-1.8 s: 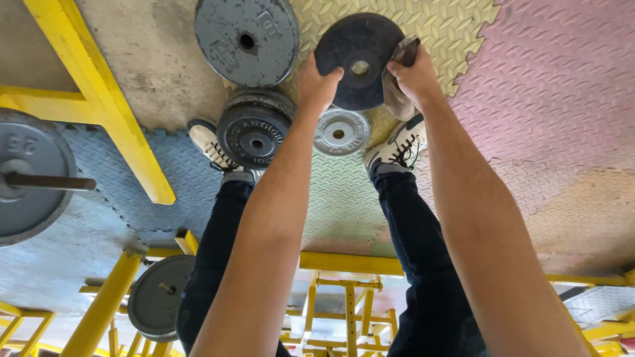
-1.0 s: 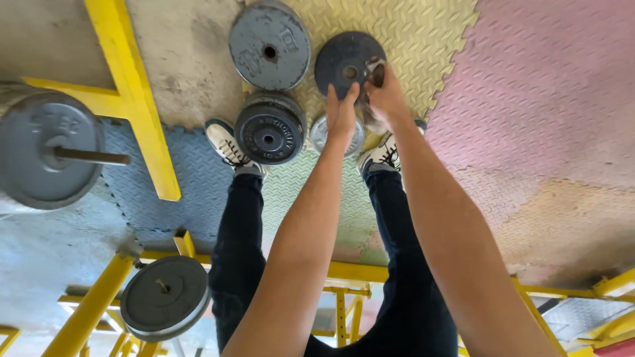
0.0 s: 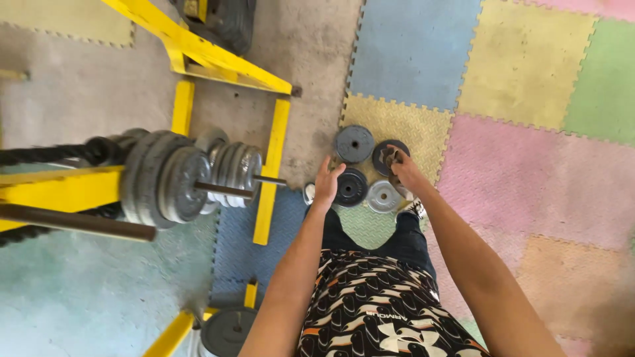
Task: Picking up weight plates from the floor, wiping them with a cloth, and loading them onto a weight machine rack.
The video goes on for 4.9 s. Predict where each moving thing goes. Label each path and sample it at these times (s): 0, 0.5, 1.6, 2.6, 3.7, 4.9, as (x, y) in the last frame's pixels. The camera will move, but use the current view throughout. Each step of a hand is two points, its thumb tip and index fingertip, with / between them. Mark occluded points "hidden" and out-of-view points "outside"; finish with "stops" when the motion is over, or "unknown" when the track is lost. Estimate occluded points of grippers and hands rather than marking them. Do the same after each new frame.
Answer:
grey-brown cloth: (394, 167) (360, 181) (250, 277) (108, 290) outside outside
left hand: (343, 165)/(328, 155) (291, 189)/(277, 177) (207, 321)/(195, 307) (79, 333)/(70, 319) outside outside
right hand: (394, 167)/(387, 145) (364, 186)/(354, 168) (251, 278)/(240, 264) (95, 287)/(96, 279) outside outside

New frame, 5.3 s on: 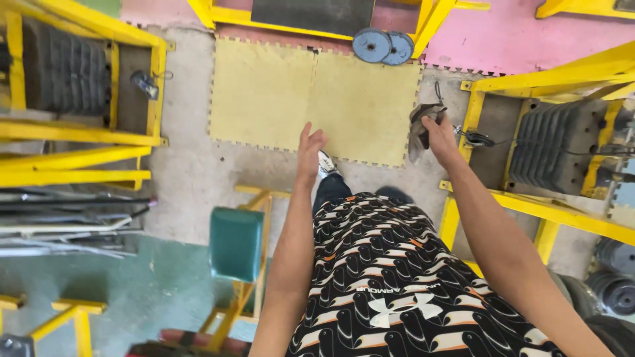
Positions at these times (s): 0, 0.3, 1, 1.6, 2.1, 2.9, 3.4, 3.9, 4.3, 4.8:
grey-brown cloth: (422, 126) (410, 78) (419, 8) (378, 19) (378, 27) (396, 14) (452, 41) (475, 136) (456, 261) outside
grey weight plate: (371, 46) (371, 46) (371, 46) (374, 39) (381, 43) (378, 60) (404, 62) (431, 110) (444, 210) (428, 343)
left hand: (323, 139)/(309, 123) (323, 82)/(315, 70) (364, 31)/(354, 34) (374, 48)/(367, 53) (374, 50)/(368, 55) (333, 49)/(355, 56) (388, 30)/(371, 36) (442, 75)/(435, 61) (480, 199)/(482, 187) outside/(473, 352)
right hand: (426, 117)/(426, 115) (413, 68)/(415, 65) outside (377, 29)/(378, 13) (380, 33)/(380, 25) (384, 25)/(388, 22) (434, 39)/(443, 43) (471, 113)/(473, 124) (469, 244)/(462, 250) outside

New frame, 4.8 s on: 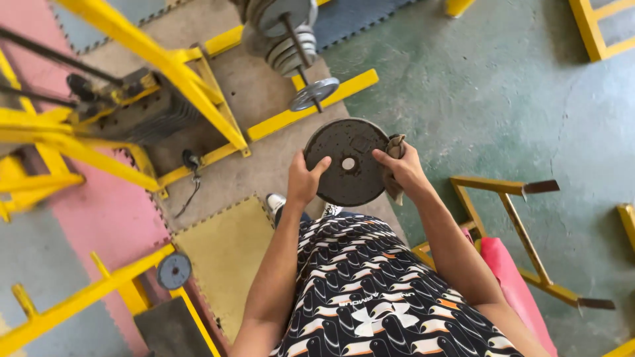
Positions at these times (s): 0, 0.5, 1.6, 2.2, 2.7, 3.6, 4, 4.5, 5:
grey-brown cloth: (394, 162) (459, 108) outside outside outside outside outside outside outside
grey weight plate: (348, 163) (417, 92) outside outside outside outside outside outside outside
left hand: (328, 158)/(317, 153) (405, 73)/(394, 69) outside outside outside outside outside outside outside
right hand: (375, 151)/(383, 151) (449, 89)/(453, 95) outside outside outside outside outside outside outside

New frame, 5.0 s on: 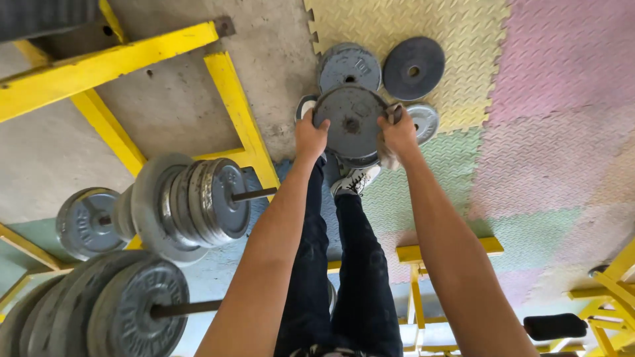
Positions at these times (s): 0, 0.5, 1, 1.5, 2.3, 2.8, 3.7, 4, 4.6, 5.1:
grey-brown cloth: (390, 137) (377, 98) (380, 89) (381, 94) (389, 132) (407, 246) outside outside outside outside
grey weight plate: (351, 123) (347, 92) (350, 84) (353, 85) (344, 97) stops
left hand: (328, 121)/(314, 108) (330, 95)/(319, 88) (336, 90)/(322, 82) (349, 86)/(315, 84) (351, 100)/(318, 85) (345, 248)/(321, 219) outside outside outside outside
right hand: (379, 118)/(390, 110) (367, 84)/(374, 75) (369, 76)/(378, 67) (373, 81)/(382, 69) (382, 118)/(392, 103) (395, 238)/(412, 216) outside outside outside outside

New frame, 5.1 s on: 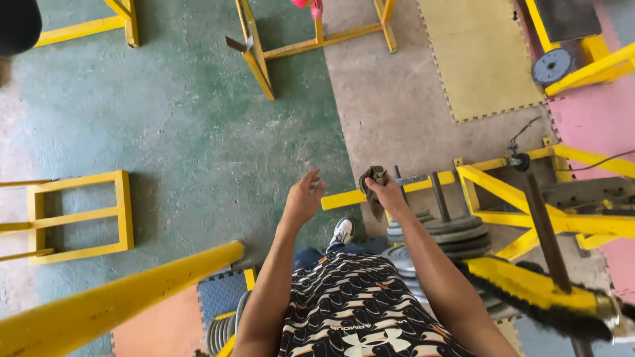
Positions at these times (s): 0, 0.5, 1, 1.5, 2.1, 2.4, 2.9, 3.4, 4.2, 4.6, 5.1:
grey-brown cloth: (374, 188) (383, 110) (412, 53) (475, 56) (590, 5) outside outside outside (581, 56) (567, 64) (604, 37)
grey weight plate: (552, 65) (552, 65) (552, 65) (552, 65) (552, 65) (552, 65) (552, 65) (552, 65) (556, 68) (547, 77) (566, 52)
left hand: (323, 184)/(317, 169) (336, 91)/(334, 79) outside outside outside outside outside outside (578, 42)/(573, 44) (569, 52)/(564, 55) (580, 28)/(562, 29)
right hand: (367, 179)/(369, 176) (379, 101)/(384, 101) (412, 42)/(417, 49) (482, 44)/(484, 53) outside/(595, 5) outside outside outside (573, 57)/(588, 53) (565, 66)/(569, 65) (598, 33)/(603, 37)

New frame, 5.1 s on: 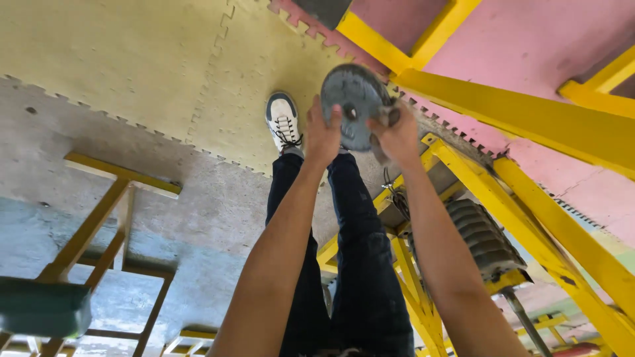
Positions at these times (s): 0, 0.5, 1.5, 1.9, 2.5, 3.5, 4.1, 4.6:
grey-brown cloth: (385, 126) (424, 337) outside outside outside outside outside outside
grey weight plate: (353, 109) (359, 249) outside outside outside outside outside outside
left hand: (338, 108)/(314, 95) (339, 281)/(308, 247) outside outside outside outside outside outside
right hand: (371, 120)/(384, 114) (403, 329)/(417, 309) outside outside outside outside outside outside

